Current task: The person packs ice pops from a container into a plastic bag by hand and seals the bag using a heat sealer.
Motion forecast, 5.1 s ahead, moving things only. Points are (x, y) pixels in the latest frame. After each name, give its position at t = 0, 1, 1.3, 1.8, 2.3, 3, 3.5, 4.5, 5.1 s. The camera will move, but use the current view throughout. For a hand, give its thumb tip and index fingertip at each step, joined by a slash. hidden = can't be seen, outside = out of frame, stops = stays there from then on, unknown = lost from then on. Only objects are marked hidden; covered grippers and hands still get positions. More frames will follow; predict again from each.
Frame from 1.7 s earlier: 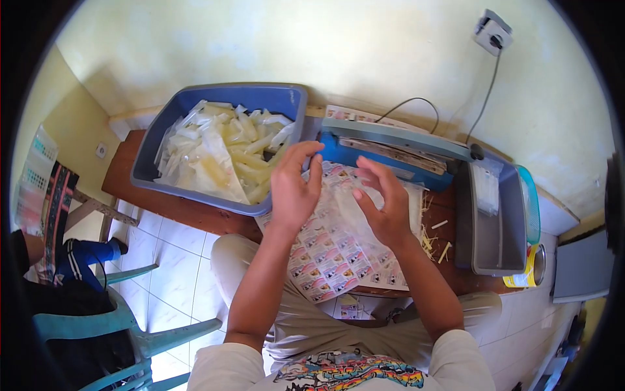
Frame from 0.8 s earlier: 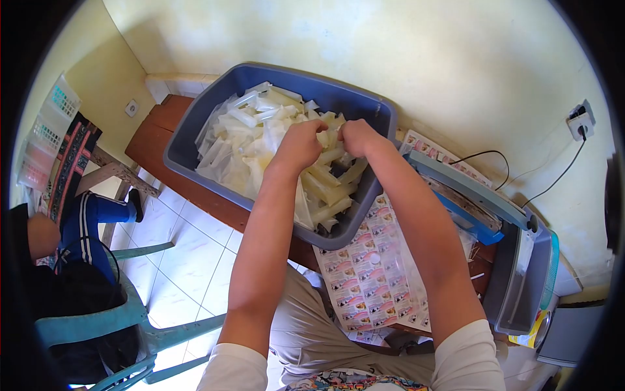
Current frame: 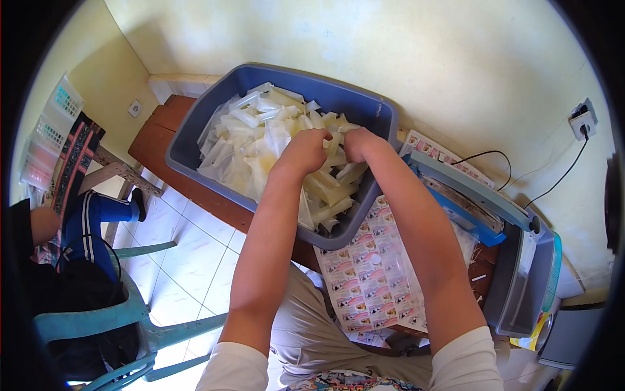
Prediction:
white ice pop: hidden (331, 133) (327, 112) (410, 175) (457, 270) (450, 281) (441, 279) hidden hidden
clear plastic bag of ice pops: (462, 242) (462, 242) (462, 242) (462, 242) (462, 242) (455, 256) (451, 252) stops
left hand: (316, 147)/(328, 136) (316, 135)/(323, 122) (320, 117)/(321, 105) (406, 167)/(403, 157) (448, 275)/(452, 257) (449, 273)/(448, 268) (437, 274)/(441, 267) (435, 266)/(439, 256) (426, 264)/(441, 254)
right hand: (354, 159)/(351, 152) (329, 141)/(332, 125) (321, 122)/(333, 109) (406, 192)/(415, 158) (454, 279)/(461, 259) (449, 287)/(458, 278) (434, 289)/(445, 272) (437, 272)/(453, 254) (438, 274)/(454, 254)

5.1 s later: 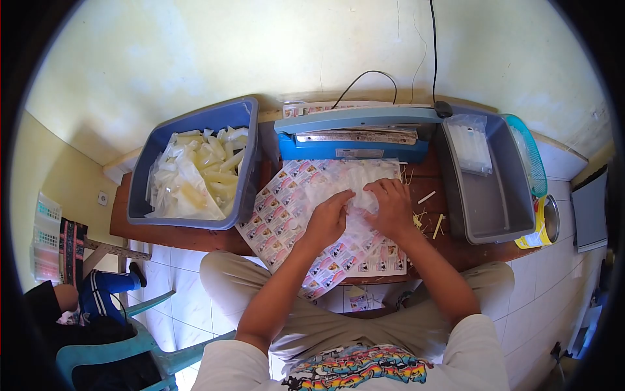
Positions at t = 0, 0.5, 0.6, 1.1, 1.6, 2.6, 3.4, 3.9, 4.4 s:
white ice pop: hidden hidden hidden hidden hidden hidden (214, 142) (262, 141) (374, 195)
left hand: (342, 208)/(352, 192) (341, 194)/(347, 184) (338, 191)/(341, 179) (261, 174)/(257, 163) (203, 147)/(207, 136) (213, 159)/(218, 151) (210, 152)/(211, 137) (242, 146)/(243, 133) (356, 215)/(354, 179)
right hand: (365, 212)/(367, 186) (376, 214)/(376, 174) (371, 215)/(371, 176) (305, 203)/(300, 163) (226, 138)/(219, 130) (248, 153)/(247, 150) (210, 135)/(220, 129) (271, 148)/(267, 139) (378, 201)/(376, 187)

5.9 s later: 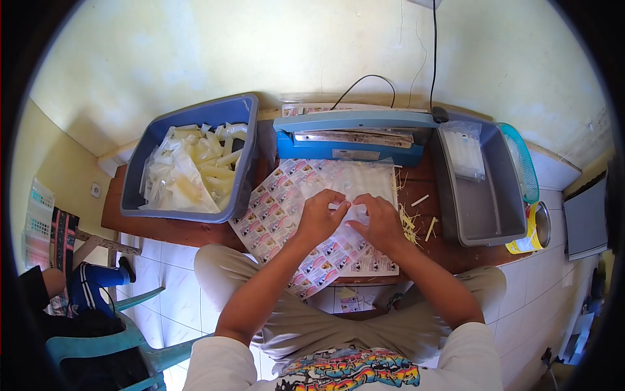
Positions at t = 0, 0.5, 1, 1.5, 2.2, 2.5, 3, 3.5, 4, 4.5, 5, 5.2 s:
white ice pop: hidden hidden hidden hidden hidden hidden hidden hidden (212, 135) (213, 146) (333, 187) (363, 202)
left hand: (347, 204)/(343, 198) (346, 213)/(343, 201) (342, 216)/(346, 204) (333, 199)/(344, 184) (191, 145)/(196, 133) (183, 156)/(191, 143) (193, 164)/(199, 150) (194, 164)/(199, 149) (192, 163)/(196, 147) (211, 163)/(207, 143) (323, 205)/(326, 180) (345, 219)/(343, 191)
right hand: (352, 223)/(358, 203) (357, 212)/(363, 178) (360, 211)/(365, 177) (359, 218)/(359, 181) (221, 140)/(217, 117) (207, 142)/(202, 128) (212, 144)/(206, 139) (214, 151)/(218, 144) (209, 140)/(212, 127) (215, 147)/(217, 134) (329, 191)/(336, 176) (359, 207)/(364, 195)

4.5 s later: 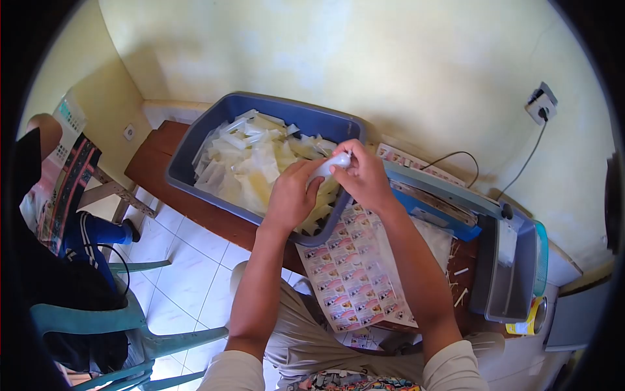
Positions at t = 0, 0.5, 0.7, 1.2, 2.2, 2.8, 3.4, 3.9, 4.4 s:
white ice pop: (329, 166) (424, 249) (438, 268) (444, 282) (408, 269) hidden hidden hidden hidden
left hand: (319, 181)/(323, 159) (409, 261)/(420, 241) (416, 276)/(425, 253) (420, 263)/(418, 259) (398, 270)/(403, 262) (395, 275)/(411, 251) (404, 270)/(415, 248) (403, 264)/(411, 248) (398, 266)/(415, 249)
right hand: (331, 168)/(337, 155) (422, 253)/(430, 241) (434, 271)/(440, 262) (442, 286)/(446, 278) (406, 278)/(416, 266) (409, 269)/(428, 245) (431, 277)/(445, 254) (438, 272)/(445, 259) (443, 272)/(445, 261)

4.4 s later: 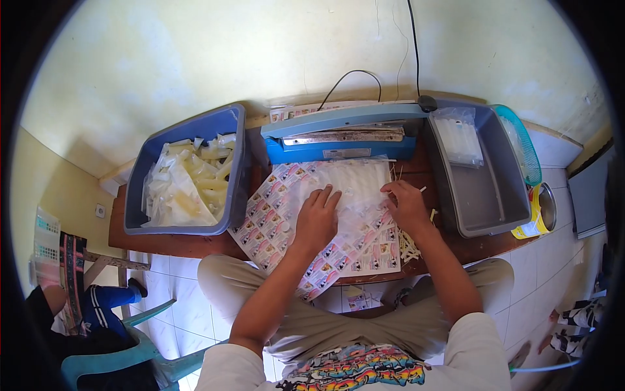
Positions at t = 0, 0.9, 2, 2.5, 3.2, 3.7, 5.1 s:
clear plastic bag of ice pops: (356, 184) (357, 189) (356, 170) (354, 165) (351, 158) (357, 157) (359, 157)
left hand: (331, 217)/(339, 192) (321, 231)/(328, 215) (313, 156)/(315, 150) (311, 140)/(315, 138) (311, 145)/(311, 134) (330, 161)/(332, 141) (341, 164)/(324, 137)
right hand: (390, 203)/(384, 191) (401, 225)/(399, 204) (405, 153)/(404, 149) (397, 135)/(391, 132) (391, 133)/(390, 130) (384, 153)/(389, 144) (424, 110)/(423, 88)

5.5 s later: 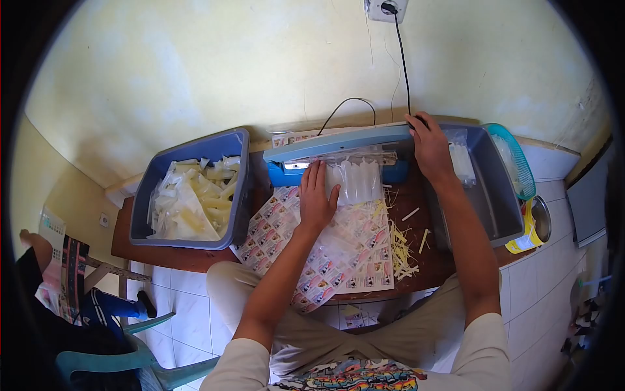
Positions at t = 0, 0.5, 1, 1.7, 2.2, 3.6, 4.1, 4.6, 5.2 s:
left hand: (338, 188)/(322, 162) (337, 184)/(315, 156) (360, 189)/(351, 161) (377, 186)/(366, 159) (386, 188)/(376, 160) unknown
right hand: (413, 131)/(409, 116) (413, 122)/(408, 109) (412, 126)/(408, 113) (413, 129)/(409, 116) (413, 131)/(409, 117) (414, 146)/(410, 133) (414, 158)/(414, 133) (412, 165)/(413, 136) (411, 167)/(414, 136)

